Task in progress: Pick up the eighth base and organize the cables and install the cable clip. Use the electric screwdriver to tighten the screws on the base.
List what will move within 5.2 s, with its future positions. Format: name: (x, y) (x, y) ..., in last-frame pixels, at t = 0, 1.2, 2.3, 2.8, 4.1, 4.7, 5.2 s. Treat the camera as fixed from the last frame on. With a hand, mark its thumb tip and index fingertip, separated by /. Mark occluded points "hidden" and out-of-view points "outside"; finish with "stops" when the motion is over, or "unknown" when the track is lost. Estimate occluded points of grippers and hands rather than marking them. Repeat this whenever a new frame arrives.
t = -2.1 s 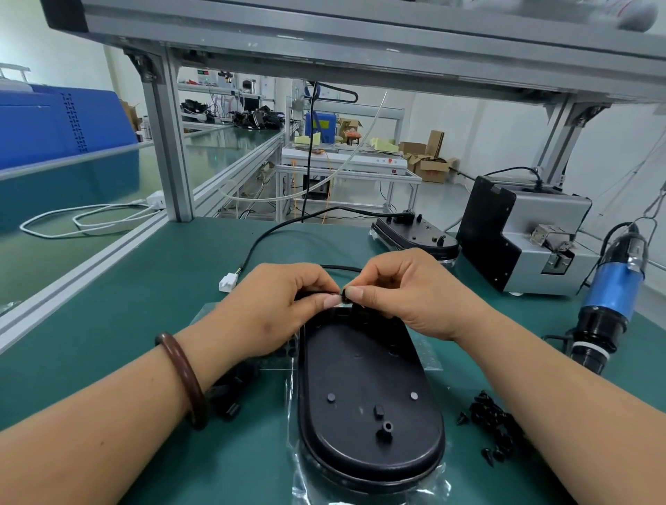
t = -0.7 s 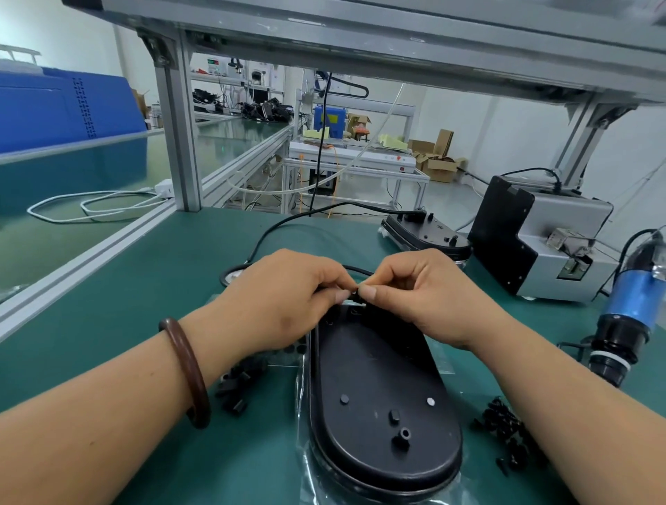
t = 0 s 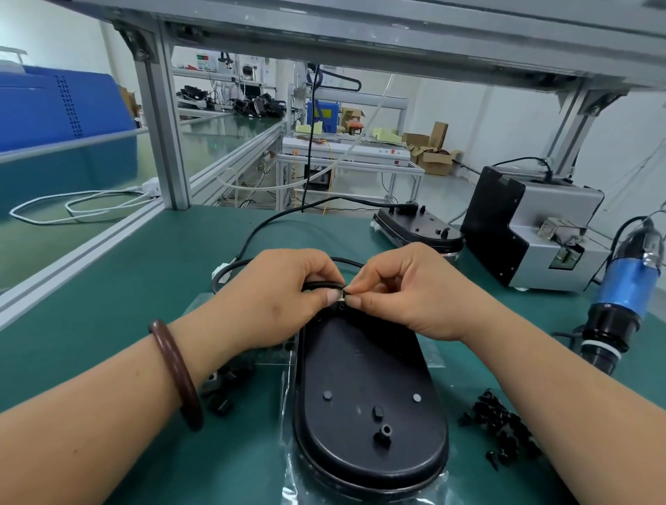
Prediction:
black cable with white connector: (341, 260) (331, 258) (309, 250) (331, 246) (322, 251) stops
blue and black electric screwdriver: (625, 287) (625, 287) (625, 287) (625, 287) (625, 287) (625, 287) (611, 291)
left hand: (337, 292)/(346, 288) (362, 303)/(366, 283) (346, 312)/(369, 297) (359, 292)/(357, 301) (358, 291)/(349, 295) (357, 290)/(351, 295) (354, 288)/(351, 294)
right hand: (346, 301)/(349, 303) (378, 307)/(362, 319) (348, 290)/(351, 295) (346, 291)/(359, 295) (363, 280)/(356, 283) (610, 173)/(604, 185) (594, 253)/(625, 267)

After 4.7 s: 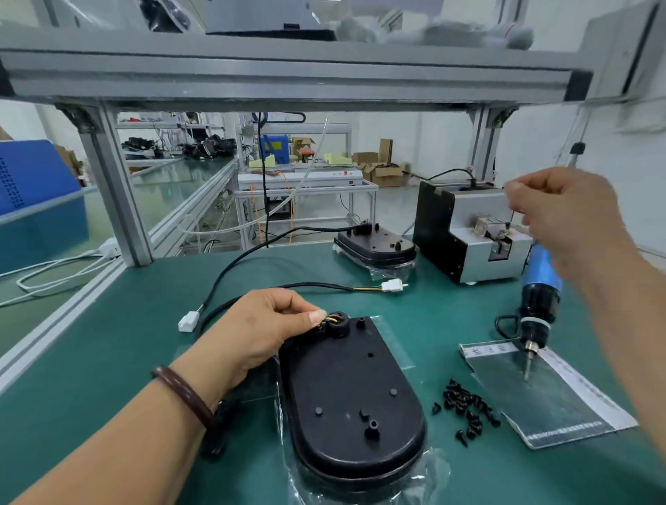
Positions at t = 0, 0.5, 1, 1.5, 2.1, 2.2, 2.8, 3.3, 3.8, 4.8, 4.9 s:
black cable with white connector: (291, 285) (289, 287) (285, 288) (285, 288) (277, 288) (276, 287) (260, 287) (253, 289) (255, 287) stops
blue and black electric screwdriver: (542, 273) (535, 272) (550, 264) (538, 249) (545, 223) (537, 220) (439, 182) (370, 175) (365, 174) (348, 172) (348, 173)
left hand: (324, 313)/(320, 319) (322, 312)/(320, 318) (321, 313)/(319, 321) (322, 312)/(320, 321) (321, 312)/(320, 321) (319, 311)/(320, 322) (327, 338)/(323, 314) (335, 328)/(325, 317) (337, 328)/(330, 310) (337, 332)/(333, 310) (339, 333)/(333, 317)
right hand: (506, 181)/(504, 191) (516, 243)/(544, 250) (517, 242)/(525, 256) (572, 214)/(517, 236) (548, 237)/(513, 219) (541, 228)/(506, 214) (421, 187)/(418, 170) (329, 182)/(345, 156) (326, 189)/(338, 160) (308, 192)/(320, 161) (308, 194)/(320, 162)

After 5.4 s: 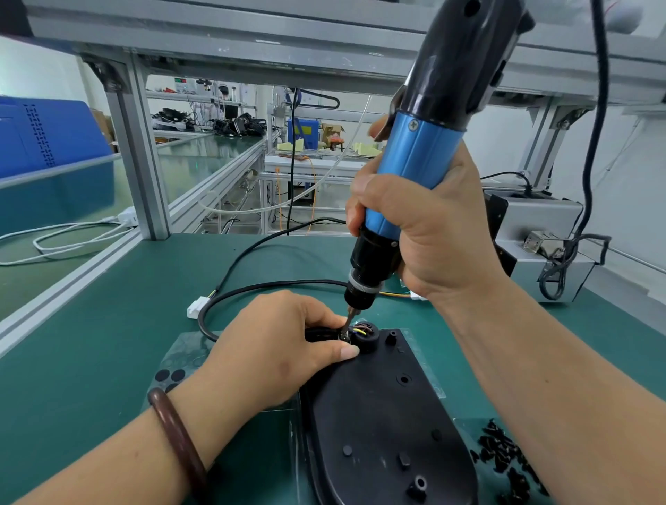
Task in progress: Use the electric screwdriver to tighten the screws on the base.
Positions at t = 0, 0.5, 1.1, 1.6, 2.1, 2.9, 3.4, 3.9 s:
left hand: (364, 353)/(363, 328) (362, 349)/(359, 317) (364, 349)/(363, 323) (365, 351)/(361, 325) (347, 357)/(355, 329) (352, 351)/(357, 332) stops

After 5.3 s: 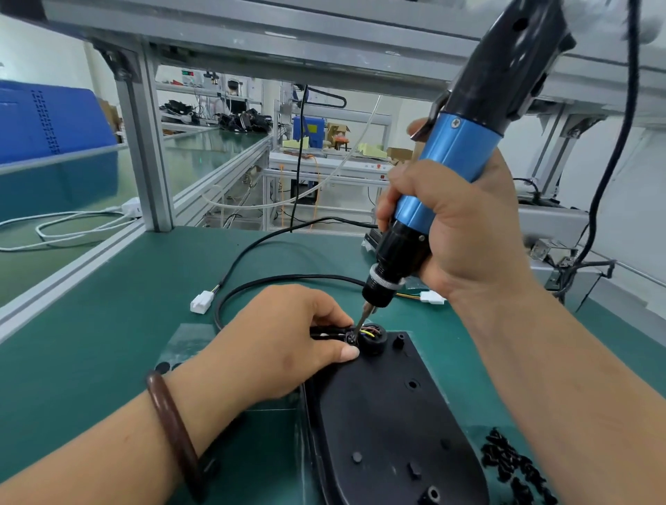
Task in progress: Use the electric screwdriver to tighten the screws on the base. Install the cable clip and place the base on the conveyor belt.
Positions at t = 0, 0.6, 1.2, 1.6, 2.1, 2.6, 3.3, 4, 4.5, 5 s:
black cable with white connector: (288, 277) (288, 278) (288, 280) (288, 281) (287, 280) (288, 279) (288, 278) (297, 284) (305, 281) (310, 279)
blue and black electric screwdriver: (454, 156) (446, 160) (432, 166) (421, 165) (431, 162) (435, 163) (521, 142) (625, 286) (652, 323) (631, 318)
left hand: (358, 349)/(356, 330) (359, 349)/(358, 324) (362, 350)/(359, 328) (357, 350)/(354, 329) (358, 350)/(355, 325) (357, 348)/(354, 322) (356, 351)/(358, 331) (356, 352)/(364, 311) (355, 351)/(353, 337) (279, 238)/(285, 218)
right hand: (390, 185)/(406, 154) (388, 184)/(403, 151) (369, 187)/(382, 146) (355, 190)/(371, 149) (363, 187)/(382, 150) (365, 185)/(380, 148) (432, 168)/(461, 144) (559, 279)/(568, 267) (625, 263)/(630, 298) (633, 259)/(650, 272)

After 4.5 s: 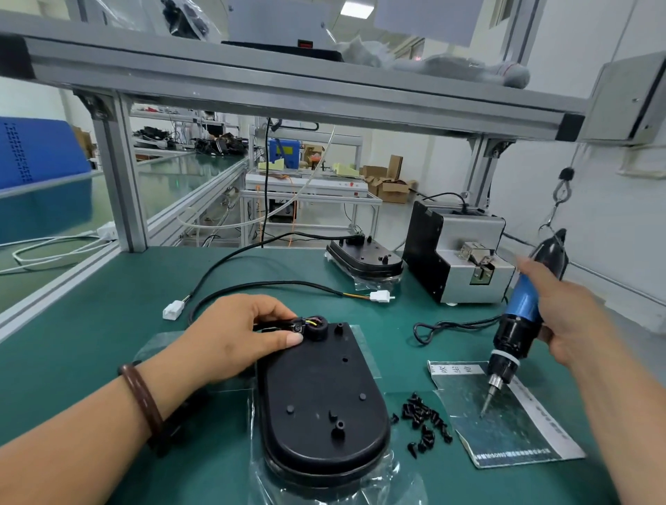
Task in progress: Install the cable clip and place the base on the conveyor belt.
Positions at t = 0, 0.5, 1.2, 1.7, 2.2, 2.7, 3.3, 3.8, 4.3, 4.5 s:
black cable with white connector: (258, 283) (191, 295) stops
clear sheet of black dot stickers: (158, 346) (158, 346) (216, 361) (226, 343) (263, 301) (287, 292) (293, 294) (293, 300) (296, 308) (296, 309)
left hand: (300, 337)/(299, 327) (232, 247)/(238, 232) (261, 325)/(272, 314) (261, 290)/(257, 300) (270, 257)/(274, 264) (309, 301)/(301, 247) (303, 306)/(302, 267) (304, 305)/(298, 287) (301, 292)/(292, 305) (302, 295)/(286, 310)
right hand: (510, 256)/(520, 283) (516, 253)/(539, 263) (289, 285)/(286, 298) (289, 299)/(296, 316) (301, 272)/(334, 224) (301, 272)/(307, 266) (297, 301)/(291, 254) (310, 304)/(311, 297) (308, 300)/(302, 286) (307, 296)/(306, 298)

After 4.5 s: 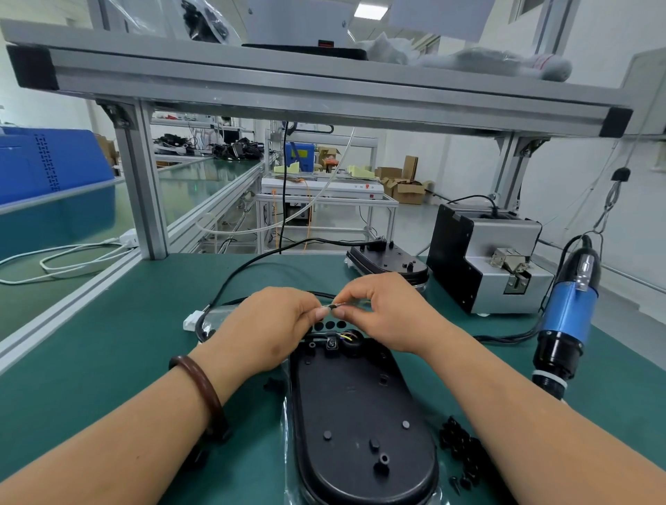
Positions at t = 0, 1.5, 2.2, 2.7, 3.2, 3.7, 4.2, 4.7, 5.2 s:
clear sheet of black dot stickers: (321, 322) (319, 322) (319, 322) (322, 316) (264, 338) stops
left hand: (327, 307)/(309, 323) (322, 312)/(318, 312) (321, 311)/(317, 310) (321, 305)/(319, 273) (334, 311)/(354, 294) (356, 356)/(352, 348) (355, 356)/(345, 353) (357, 357)/(347, 352) (376, 380)/(368, 383)
right hand: (331, 308)/(330, 310) (326, 311)/(326, 299) (328, 304)/(331, 304) (335, 291)/(338, 298) (374, 353)/(377, 356) (382, 368)/(389, 373) (381, 370)/(388, 374) (375, 359)/(383, 377) (377, 360)/(396, 383)

